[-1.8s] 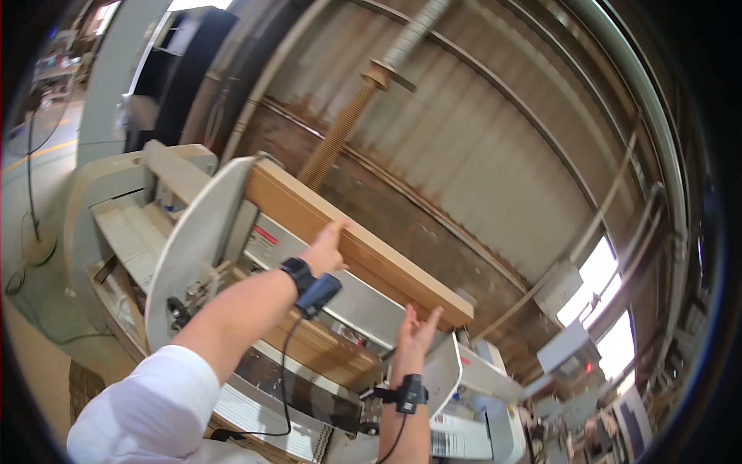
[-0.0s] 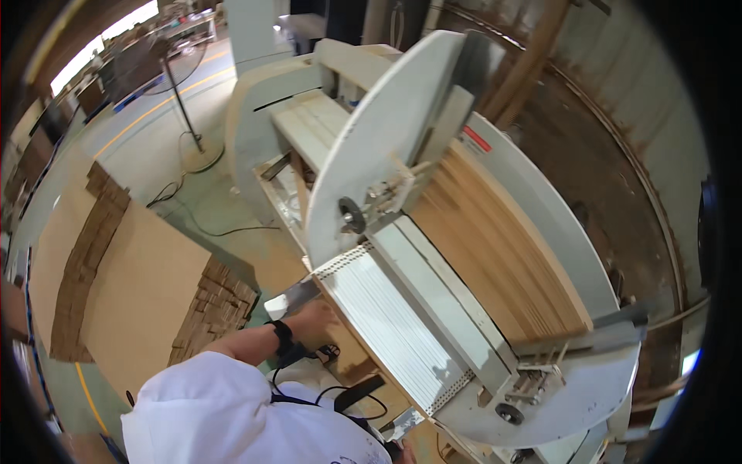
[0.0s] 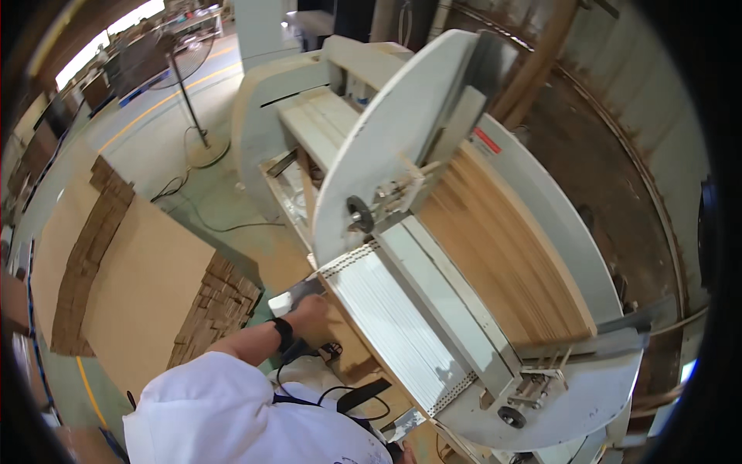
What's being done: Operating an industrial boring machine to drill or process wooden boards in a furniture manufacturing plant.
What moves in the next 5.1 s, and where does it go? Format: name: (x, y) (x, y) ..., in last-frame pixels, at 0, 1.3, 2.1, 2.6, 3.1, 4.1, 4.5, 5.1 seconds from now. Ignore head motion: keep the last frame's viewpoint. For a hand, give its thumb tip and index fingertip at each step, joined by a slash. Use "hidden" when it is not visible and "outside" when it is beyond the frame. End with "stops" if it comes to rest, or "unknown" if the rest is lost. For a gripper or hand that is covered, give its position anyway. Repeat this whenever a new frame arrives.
bundle of drilled white-edged boards: (380, 339) (380, 339) (380, 339) (382, 343) (374, 349) (355, 347) (333, 313) (318, 272)
left hand: (332, 309)/(334, 314) (349, 291)/(346, 305) (345, 275)/(343, 260) (345, 270)/(342, 264) (352, 278)/(346, 260) (346, 377)/(373, 371) (331, 373)/(348, 374) (235, 329)/(241, 323)
right hand: (406, 452)/(402, 446) outside unknown

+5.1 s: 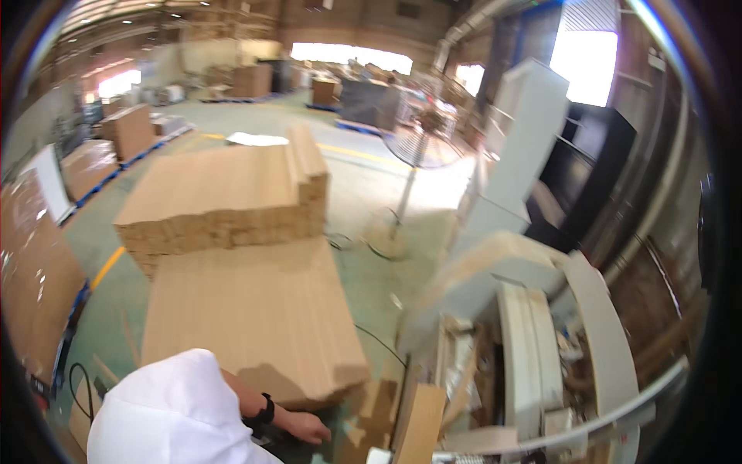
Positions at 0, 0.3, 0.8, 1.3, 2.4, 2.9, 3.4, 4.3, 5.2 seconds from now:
bundle of drilled white-edged boards: (417, 441) (414, 409) (400, 416) (293, 270) (270, 155) (265, 153) (264, 160) (272, 153) (272, 155)
left hand: (319, 443)/(327, 440) (313, 442)/(321, 438) (367, 457)/(377, 447) (343, 336)/(341, 319) (298, 186)/(298, 193) (296, 182)/(289, 181) (270, 187)/(267, 194) (292, 166)/(288, 170) (310, 193)/(302, 177)
right hand: outside outside/(420, 461) outside/(412, 458) (341, 381)/(357, 354) (299, 198)/(299, 204) (291, 197)/(307, 194) (273, 212)/(281, 198) (293, 240)/(296, 234) (291, 265)/(292, 262)

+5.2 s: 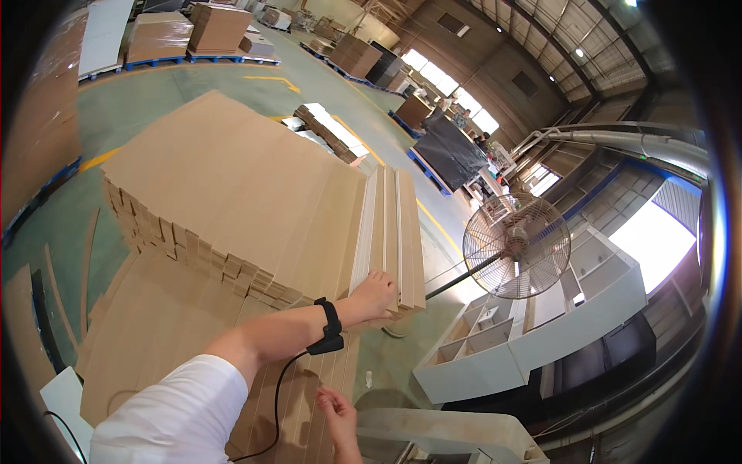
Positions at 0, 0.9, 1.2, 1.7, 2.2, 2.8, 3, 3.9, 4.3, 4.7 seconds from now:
bundle of drilled white-edged boards: (373, 232) (372, 234) (369, 235) (378, 228) (375, 227) (370, 240) (368, 239) (395, 238) stops
left hand: (388, 314)/(390, 286) (373, 312)/(371, 272) (370, 272)/(361, 264) (394, 280)/(384, 259) (388, 268)/(383, 265) (350, 323)/(351, 287) (349, 315)/(354, 283) (336, 294)/(340, 279) (351, 303)/(354, 287) outside
right hand: (323, 397)/(324, 388) (317, 408)/(316, 399) (310, 411)/(310, 402) (313, 414)/(313, 404) (310, 419)/(310, 411) (314, 415)/(312, 407) (303, 414)/(301, 408) (295, 444)/(294, 436) outside unknown

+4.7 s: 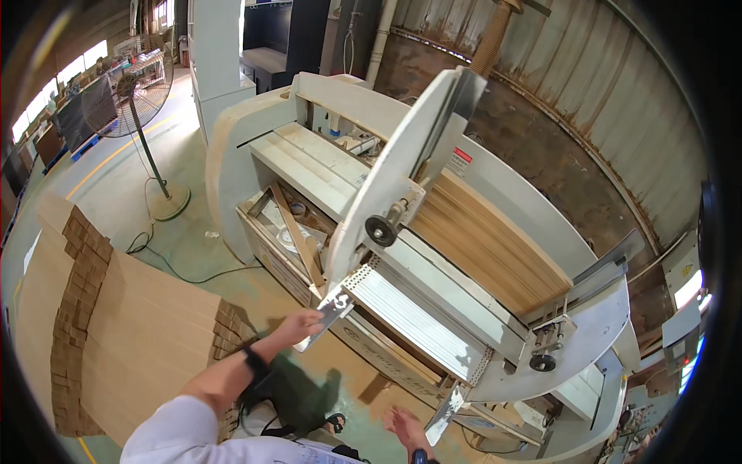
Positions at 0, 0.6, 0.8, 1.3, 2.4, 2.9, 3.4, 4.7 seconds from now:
bundle of drilled white-edged boards: (412, 331) (412, 331) (408, 328) (410, 334) (348, 382) (307, 302) (296, 293) (182, 285)
left hand: (316, 324)/(317, 315) (357, 283)/(355, 275) (355, 284)/(355, 279) (399, 345)/(410, 314) (348, 414)/(381, 412) (277, 372)/(269, 357) (243, 399)/(239, 390) (279, 323)/(260, 286)
right hand: (397, 410)/(390, 407) outside (393, 457)/(388, 454) (405, 454)/(399, 451) (389, 405)/(380, 399) (353, 357)/(355, 331) (323, 344)/(332, 318) (292, 280)/(286, 274)

